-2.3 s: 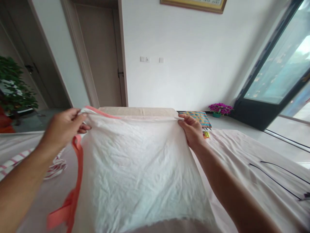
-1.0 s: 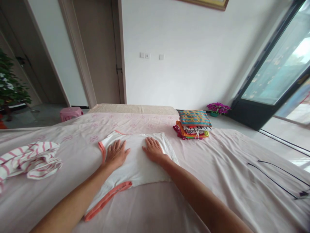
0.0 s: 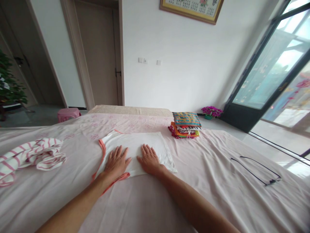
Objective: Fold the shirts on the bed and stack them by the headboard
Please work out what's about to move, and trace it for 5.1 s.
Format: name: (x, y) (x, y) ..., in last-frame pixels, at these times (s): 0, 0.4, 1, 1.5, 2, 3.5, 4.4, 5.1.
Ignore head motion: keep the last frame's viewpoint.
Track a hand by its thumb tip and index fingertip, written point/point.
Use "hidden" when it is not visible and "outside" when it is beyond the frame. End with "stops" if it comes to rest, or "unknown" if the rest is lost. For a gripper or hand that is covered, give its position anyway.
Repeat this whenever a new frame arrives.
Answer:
left hand: (129, 158)/(127, 149) (129, 159)/(128, 149) (129, 159)/(127, 149) (129, 158)/(128, 149) (129, 158)/(128, 148) (128, 158)/(128, 149) (90, 180)/(100, 176) (104, 159)/(108, 160)
right hand: (139, 157)/(143, 147) (155, 152)/(159, 144) (155, 152)/(159, 144) (148, 147)/(152, 141) (139, 137)/(142, 132) (155, 149)/(158, 142) stops

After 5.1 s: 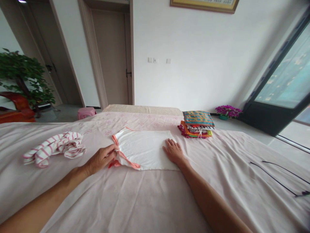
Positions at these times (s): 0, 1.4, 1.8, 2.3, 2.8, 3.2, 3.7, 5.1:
left hand: (117, 152)/(120, 153) (122, 149)/(122, 146) (120, 157)/(122, 144) (113, 153)/(118, 145) (115, 159)/(120, 146) (113, 160)/(120, 151) (114, 156)/(118, 149) (117, 162)/(121, 155)

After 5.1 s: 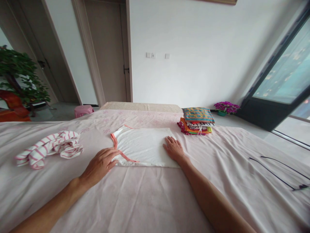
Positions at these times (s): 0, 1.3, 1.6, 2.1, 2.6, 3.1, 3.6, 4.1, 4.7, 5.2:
white printed T-shirt with orange trim: (144, 147) (145, 141) (144, 140) (144, 140) (144, 140) (144, 140) (144, 140) (144, 140) (144, 140) (141, 149)
left hand: (116, 161)/(120, 154) (117, 142)/(117, 143) (119, 139)/(118, 141) (126, 141)/(127, 138) (135, 151)/(136, 142) (133, 153)/(135, 145) (125, 157)/(127, 147) (118, 153)/(125, 147) (118, 149)/(123, 150) (122, 154)/(126, 152)
right hand: (164, 145)/(166, 138) (177, 140)/(176, 144) (172, 138)/(172, 138) (169, 137)/(167, 136) (153, 150)/(153, 142) (168, 146)/(170, 139) (168, 146)/(170, 138) (168, 146)/(170, 138) (173, 147)/(170, 147) (166, 148)/(161, 143)

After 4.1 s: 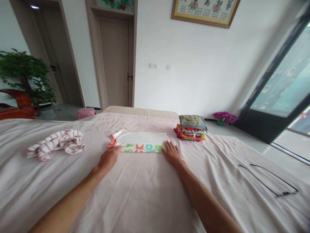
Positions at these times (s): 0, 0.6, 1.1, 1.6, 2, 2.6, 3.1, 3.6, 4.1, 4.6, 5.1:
white printed T-shirt with orange trim: (141, 142) (141, 142) (137, 150) (137, 150) (137, 150) (138, 151) (139, 150) (138, 151) (138, 152) stops
left hand: (116, 152)/(123, 147) (117, 148)/(121, 149) (120, 152)/(124, 152) (133, 144)/(132, 138) (120, 139)/(117, 134) (118, 135)/(116, 136) (124, 138)/(125, 139) (122, 140)/(123, 136) (120, 141)/(120, 141) (118, 146)/(121, 146) (116, 144)/(119, 146)
right hand: (163, 149)/(165, 142) (167, 150)/(164, 150) (160, 150)/(157, 145) (148, 144)/(149, 137) (157, 141)/(159, 135) (157, 141)/(159, 135) (157, 141)/(159, 135) (159, 139)/(158, 136) (165, 139)/(164, 139) (167, 146)/(163, 144) (169, 150)/(163, 150)

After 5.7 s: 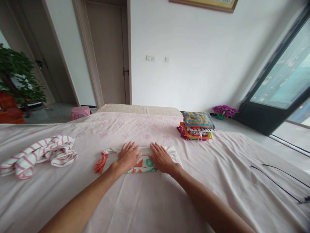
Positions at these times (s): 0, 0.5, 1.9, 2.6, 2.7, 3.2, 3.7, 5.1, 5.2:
white printed T-shirt with orange trim: (142, 160) (142, 160) (133, 162) (131, 161) (129, 160) (127, 160) (137, 160) (129, 161) (129, 161)
left hand: (140, 153)/(140, 147) (133, 159)/(130, 148) (129, 149)/(134, 149) (128, 157)/(130, 145) (134, 158)/(136, 147) (140, 163)/(137, 152) (156, 158)/(155, 152) (125, 165)/(126, 153) (124, 165)/(123, 153)
right hand: (151, 155)/(151, 145) (163, 156)/(164, 146) (144, 147)/(146, 148) (152, 158)/(149, 154) (153, 157)/(150, 153) (147, 157)/(150, 153) (159, 148)/(160, 147) (129, 168)/(131, 152) (136, 161)/(137, 149)

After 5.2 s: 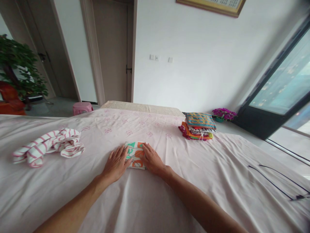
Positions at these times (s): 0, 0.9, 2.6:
right hand: (141, 156)/(142, 145) (138, 148)/(135, 147) unknown

